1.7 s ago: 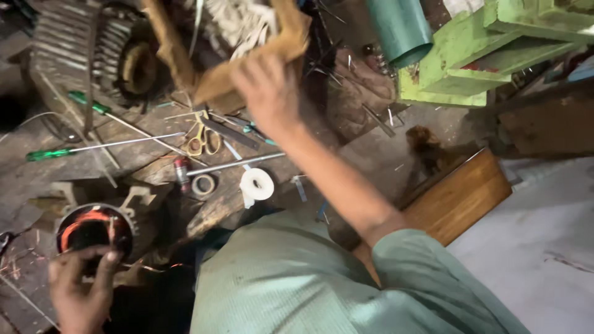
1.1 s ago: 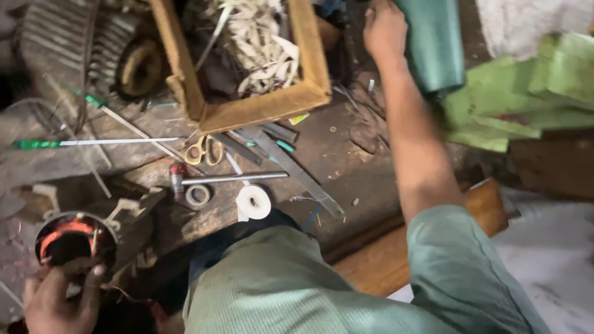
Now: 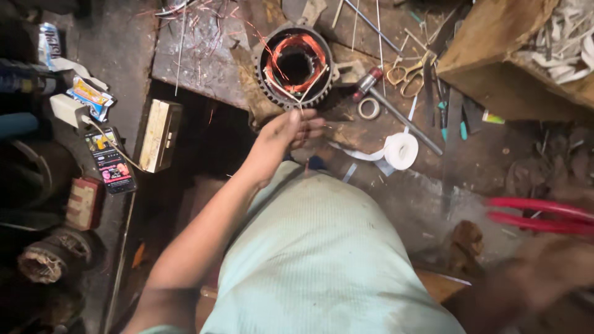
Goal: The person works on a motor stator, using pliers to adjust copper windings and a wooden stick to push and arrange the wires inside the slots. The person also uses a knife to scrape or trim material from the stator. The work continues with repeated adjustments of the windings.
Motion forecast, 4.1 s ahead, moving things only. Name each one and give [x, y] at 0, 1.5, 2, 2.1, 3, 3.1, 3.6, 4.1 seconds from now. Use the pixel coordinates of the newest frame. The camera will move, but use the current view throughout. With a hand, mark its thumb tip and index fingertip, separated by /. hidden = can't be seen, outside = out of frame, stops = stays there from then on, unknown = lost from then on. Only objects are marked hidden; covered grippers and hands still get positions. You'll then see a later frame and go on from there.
motor stator with copper windings: [296, 65] [296, 65] [296, 65] [296, 65] [305, 54] stops
red-handled pliers: hidden [318, 121] [322, 123] [326, 132] [313, 160] stops
left hand: [299, 115]/[314, 115] [291, 123]/[287, 117] [268, 114]/[275, 102] [211, 83]/[212, 72] [319, 101]/[313, 84] [319, 102]/[312, 86] [324, 102]/[314, 88] [324, 96]/[315, 87]

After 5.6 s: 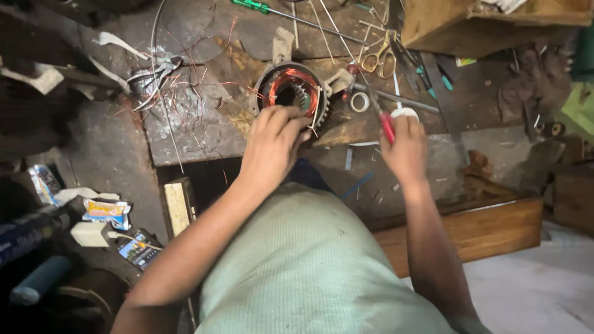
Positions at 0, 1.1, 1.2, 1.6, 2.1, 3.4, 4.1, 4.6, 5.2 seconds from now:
red-handled pliers: [382, 117] [399, 88] stops
left hand: [309, 135]/[307, 119] [312, 122]/[303, 117] [311, 122]/[305, 117] [313, 124]/[302, 126] [312, 127]/[301, 122] [308, 121]/[307, 109] [317, 122]/[314, 109] [317, 125]/[313, 111] [301, 146]/[302, 132]
right hand: [380, 134]/[393, 124] [317, 108]/[312, 105] [319, 107]/[316, 105] [325, 107]/[328, 103] [319, 115]/[321, 108] [331, 107]/[329, 103] [332, 103]/[333, 97] [333, 105]/[333, 98] [324, 101]/[326, 97]

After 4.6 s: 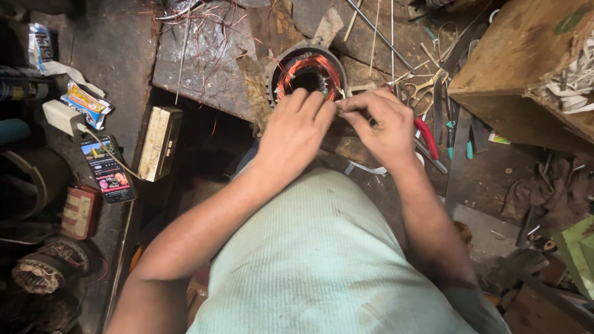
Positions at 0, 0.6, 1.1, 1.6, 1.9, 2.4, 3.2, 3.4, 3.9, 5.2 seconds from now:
left hand: [321, 124]/[324, 109] [296, 136]/[303, 124] [298, 137]/[315, 121] [296, 142]/[298, 119] [304, 129]/[259, 95] [287, 112]/[260, 79] [306, 70]/[293, 57] [302, 61]/[292, 50] [288, 54]/[281, 50] outside
right hand: [347, 113]/[350, 106] [341, 105]/[346, 102] [345, 92]/[349, 91] [398, 96]/[404, 93] [376, 124]/[375, 111] [367, 79]/[357, 71] [367, 120]/[366, 113] [359, 104]/[360, 96] [300, 84]/[306, 70] [300, 195]/[299, 187]

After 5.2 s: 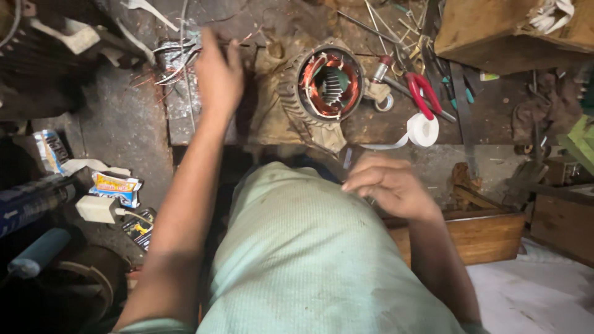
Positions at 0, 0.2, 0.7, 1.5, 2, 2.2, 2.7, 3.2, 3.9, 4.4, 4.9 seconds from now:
long thin white insulation sleeve: [183, 46] [183, 46] [183, 46] [183, 46] [183, 46] [183, 46] [183, 46] [183, 46] [183, 46] [304, 30] [276, 23]
left hand: [238, 35]/[223, 23] [230, 59]/[217, 43] [307, 109]/[320, 82] [279, 177]/[271, 149] [308, 131]/[324, 104] [323, 128]/[330, 109] [351, 101]/[343, 94] [313, 132]/[305, 131] [311, 134]/[308, 134] [323, 142]/[317, 140] [329, 144]/[328, 136]
right hand: [360, 190]/[355, 183] [413, 151]/[409, 130] [370, 61]/[381, 59] outside [376, 65]/[363, 54] [368, 98]/[362, 86] [347, 105]/[343, 95] [380, 55]/[354, 48] [360, 42]/[359, 32] [461, 144]/[459, 140] [359, 132]/[360, 125]

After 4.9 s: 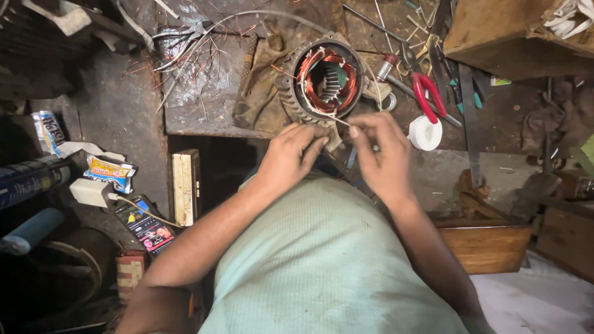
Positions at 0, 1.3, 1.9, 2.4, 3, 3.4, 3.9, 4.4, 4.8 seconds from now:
red-handled pliers: [425, 91] [428, 92] [465, 106] stops
brass-handled scissors: [427, 50] [427, 50] [434, 50] [436, 117] [413, 124] [427, 56] stops
long thin white insulation sleeve: [274, 14] [306, 17] [299, 17] [289, 15] stops
short white sleeve piece: hidden hidden hidden hidden hidden [418, 123] [328, 92] [404, 122] [485, 154]
left hand: [324, 143]/[324, 134] [378, 102]/[374, 91] [405, 74]/[395, 68] [416, 62]/[411, 54] [419, 84]/[414, 72] [416, 159]/[429, 153] [306, 99]/[304, 84] [319, 101]/[320, 92] [398, 153]/[398, 142]
right hand: [356, 132]/[357, 125] [422, 103]/[442, 80] [421, 44]/[422, 49] [408, 157]/[404, 154] [400, 133]/[391, 139] [414, 131]/[401, 129] [321, 98]/[320, 88] [589, 179]/[586, 161] [450, 151]/[459, 145]

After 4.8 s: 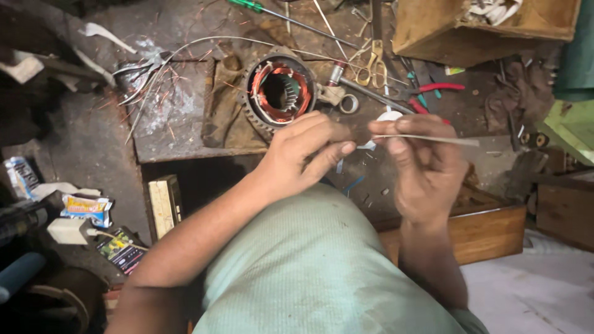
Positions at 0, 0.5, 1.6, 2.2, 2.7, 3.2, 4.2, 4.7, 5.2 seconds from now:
short white sleeve piece: [425, 138] [444, 138] [429, 153] [361, 123] [381, 125] [320, 120] [256, 114] [228, 112] [228, 112]
left hand: [347, 149]/[345, 139] [349, 156]/[340, 150] [349, 149]/[342, 140] [306, 131]/[306, 124] [328, 137]/[316, 130] [312, 127]/[309, 115] [254, 117]/[245, 119] [240, 148]/[239, 152] [264, 154]/[263, 157]
right hand: [394, 140]/[402, 133] [407, 146]/[418, 135] [392, 148]/[406, 141] [339, 129]/[340, 121] [349, 125]/[353, 118] [318, 121]/[321, 119] [311, 226]/[312, 207] [375, 87]/[378, 82] [362, 50]/[359, 48]

